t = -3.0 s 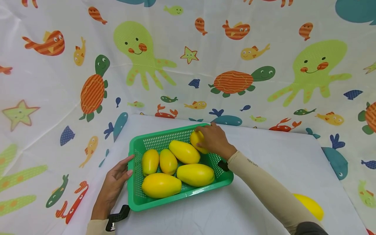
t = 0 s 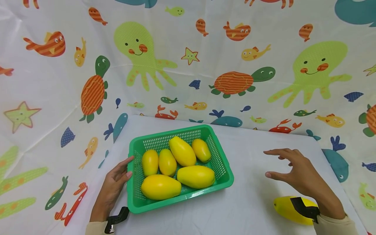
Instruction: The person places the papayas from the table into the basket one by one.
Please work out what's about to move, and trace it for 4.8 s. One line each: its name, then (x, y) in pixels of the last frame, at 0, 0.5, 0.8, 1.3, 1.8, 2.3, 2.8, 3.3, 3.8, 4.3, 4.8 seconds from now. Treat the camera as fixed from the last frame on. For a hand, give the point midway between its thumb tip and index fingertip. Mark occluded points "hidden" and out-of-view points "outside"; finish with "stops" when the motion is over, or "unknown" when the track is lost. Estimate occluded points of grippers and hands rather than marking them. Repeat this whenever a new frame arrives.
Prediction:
large yellow papaya: (298, 211) (298, 211) (298, 211) (296, 209) (284, 204) (272, 188) (260, 170) (238, 158) (218, 153) (197, 154) (183, 160)
right hand: (262, 164) (283, 186) (284, 196) (279, 202) (269, 196) (259, 182) (246, 165) (223, 156) (203, 153) (183, 155) (169, 163)

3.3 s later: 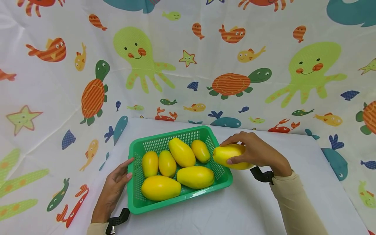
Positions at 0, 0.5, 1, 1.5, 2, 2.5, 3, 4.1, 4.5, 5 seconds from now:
large yellow papaya: (235, 157) (215, 152) (196, 154) (181, 160) (181, 163) (180, 165) (180, 166) (181, 165) (183, 166) (187, 167)
right hand: (221, 155) (202, 153) (182, 155) (169, 163) (167, 168) (177, 159) (209, 143) (215, 149) (217, 151) (223, 154)

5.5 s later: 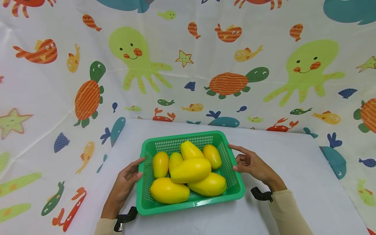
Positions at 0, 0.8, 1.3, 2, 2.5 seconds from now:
green plastic basket: (189, 173) (199, 174) (205, 174) (211, 174) (217, 174)
small yellow papaya: (212, 157) (223, 161) (229, 162) (235, 164) (240, 164)
large yellow papaya: (190, 170) (201, 173) (207, 174) (214, 175) (219, 175)
left hand: (139, 166) (151, 164) (157, 163) (164, 162) (169, 161)
right hand: (228, 158) (241, 164) (248, 166) (255, 168) (261, 170)

